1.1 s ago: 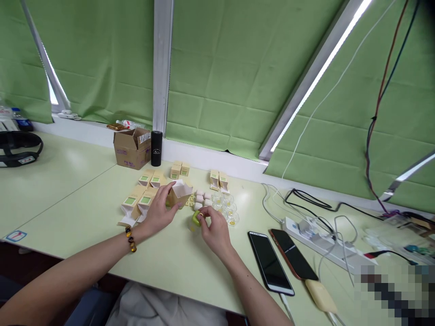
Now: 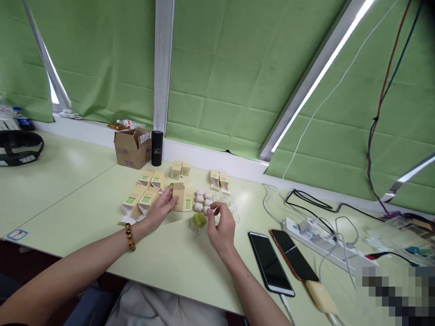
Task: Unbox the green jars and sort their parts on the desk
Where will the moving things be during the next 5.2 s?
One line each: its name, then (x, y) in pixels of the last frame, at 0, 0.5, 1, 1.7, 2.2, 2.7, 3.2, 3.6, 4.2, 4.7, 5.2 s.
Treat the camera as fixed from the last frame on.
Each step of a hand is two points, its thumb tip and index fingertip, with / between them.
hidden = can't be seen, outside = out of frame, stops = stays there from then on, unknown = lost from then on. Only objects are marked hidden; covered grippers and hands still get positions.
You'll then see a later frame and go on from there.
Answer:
small yellow carton: (181, 197) (186, 201) (198, 186) (197, 192) (195, 195) (198, 198) (199, 192) (198, 194) (199, 200) (199, 201) (202, 213)
left hand: (178, 196)/(179, 186) (180, 194)/(187, 189) (185, 183)/(187, 176) (190, 201)/(189, 186) (191, 204)/(188, 187) (190, 211)/(189, 190) (192, 206)/(192, 191) (191, 202)/(191, 192) (190, 203)/(192, 196) (191, 201)/(188, 201) (186, 205)/(188, 205)
right hand: (210, 210)/(210, 209) (197, 208)/(195, 198) (203, 191)/(201, 187) (200, 198)/(202, 192) (198, 201)/(201, 193) (202, 200)/(201, 194) (204, 199)/(203, 195) (203, 198)/(200, 197) (204, 197)/(201, 197) (205, 199)/(203, 197) (207, 204)/(213, 190)

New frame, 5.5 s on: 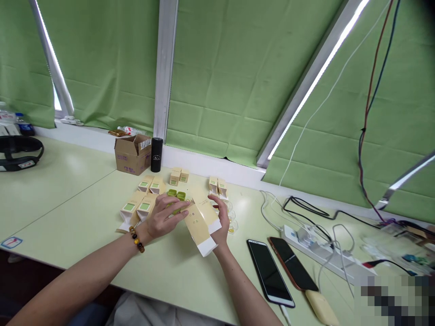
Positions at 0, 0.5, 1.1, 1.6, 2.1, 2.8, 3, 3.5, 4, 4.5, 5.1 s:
small yellow carton: (202, 223) (201, 192) (193, 174) (201, 182) stops
left hand: (183, 213)/(186, 213) (188, 200)/(187, 199) (194, 175)/(191, 181) (202, 180)/(198, 182) (206, 183)/(204, 180) (189, 202)/(195, 195) (185, 216)/(192, 205) (194, 237)/(200, 218) (194, 236)/(199, 214) (191, 234)/(198, 214) (192, 235)/(197, 212)
right hand: (206, 211)/(211, 197) (202, 207)/(200, 210) (200, 212)/(195, 217) (200, 223)/(196, 227) (198, 223)/(194, 227) (201, 217)/(198, 213) (205, 212)/(202, 210) (212, 227)/(204, 217) (197, 232)/(196, 215) (197, 231)/(195, 217) (196, 230)/(195, 221)

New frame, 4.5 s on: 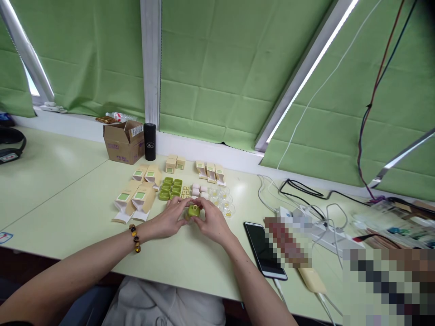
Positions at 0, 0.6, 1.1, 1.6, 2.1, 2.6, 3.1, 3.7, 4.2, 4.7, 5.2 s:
green jar lid with loop: (194, 210) (192, 210) (194, 201) (192, 202) (187, 201) (175, 190) stops
clear plastic jar: hidden hidden (192, 209) (192, 211) (193, 209) (199, 201) (197, 208) (203, 197) (206, 194) (227, 214) (228, 222)
left hand: (188, 220)/(195, 201) (190, 222)/(193, 198) (194, 211)/(192, 195) (194, 211)/(191, 195) (191, 209)/(190, 195) (181, 197)/(176, 184) (182, 199)/(178, 185) (179, 196)/(179, 184) stops
right hand: (195, 217)/(192, 204) (194, 216)/(193, 208) (198, 205)/(197, 197) (189, 211)/(193, 195) (191, 210)/(197, 193) (206, 208)/(203, 197) (202, 218)/(193, 222) (211, 197)/(207, 200) (208, 197)/(209, 197) (241, 222)/(233, 224) (239, 227)/(233, 227)

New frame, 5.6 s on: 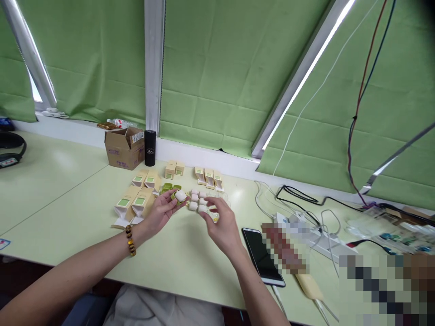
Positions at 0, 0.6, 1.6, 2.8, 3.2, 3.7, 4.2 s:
green jar lid with loop: (176, 197) (185, 205) (185, 203) stops
white rounded jar insert: (181, 196) (185, 199) (181, 204) (185, 207) stops
left hand: (179, 200)/(180, 192) (181, 202)/(184, 194) (181, 209)/(185, 199) (183, 210)/(190, 200) stops
right hand: (205, 212)/(204, 200) (186, 209)/(186, 196) (185, 206)/(192, 195) (189, 206)/(186, 198) stops

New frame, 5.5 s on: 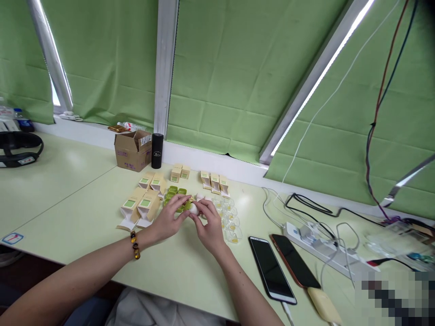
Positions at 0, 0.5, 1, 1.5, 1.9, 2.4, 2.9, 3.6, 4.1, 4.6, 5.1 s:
white rounded jar insert: (194, 208) (190, 210) (191, 209) (196, 207) (209, 201) (213, 200) (207, 207) (205, 220) stops
left hand: (188, 211)/(193, 197) (187, 209)/(194, 201) (186, 208)/(192, 204) (191, 214)/(191, 200) (188, 210)/(186, 197) stops
right hand: (194, 213)/(192, 201) (192, 214)/(188, 201) (192, 213)/(189, 201) (198, 211)/(196, 202) (214, 200)/(209, 197) (219, 199)/(214, 194) (207, 210)/(213, 198) (215, 225)/(204, 218) (212, 227)/(204, 221) (212, 226)/(206, 225) (214, 224)/(205, 220)

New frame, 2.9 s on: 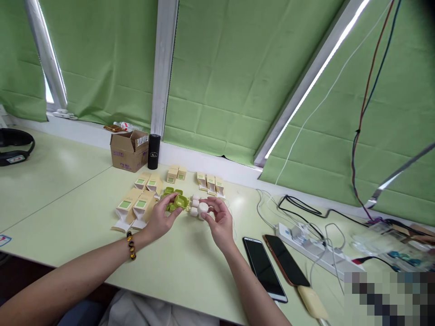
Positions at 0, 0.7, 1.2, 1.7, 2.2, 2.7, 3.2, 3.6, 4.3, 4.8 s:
green jar lid with loop: (181, 202) (183, 202) (183, 202) (183, 203) (183, 203) (183, 204) (186, 204) (184, 203) (189, 212) (190, 212)
white rounded jar insert: (203, 208) (201, 221) (200, 222) (200, 223) (201, 222) (201, 222) (200, 222) hidden hidden hidden
left hand: (181, 207)/(179, 194) (182, 209)/(180, 196) (182, 209)/(180, 195) (181, 209)/(179, 195) (181, 209)/(179, 195) (182, 210)/(180, 196) (185, 213)/(184, 200) (183, 208)/(187, 205) (185, 211)/(189, 207) (184, 212)/(187, 209)
right hand: (203, 211)/(209, 199) (210, 225)/(200, 218) (208, 227)/(199, 222) (208, 227)/(201, 225) (209, 225)/(201, 220) (210, 227)/(201, 216) (187, 219)/(195, 203) (186, 214)/(192, 202) (189, 218)/(192, 205) (189, 218)/(192, 205)

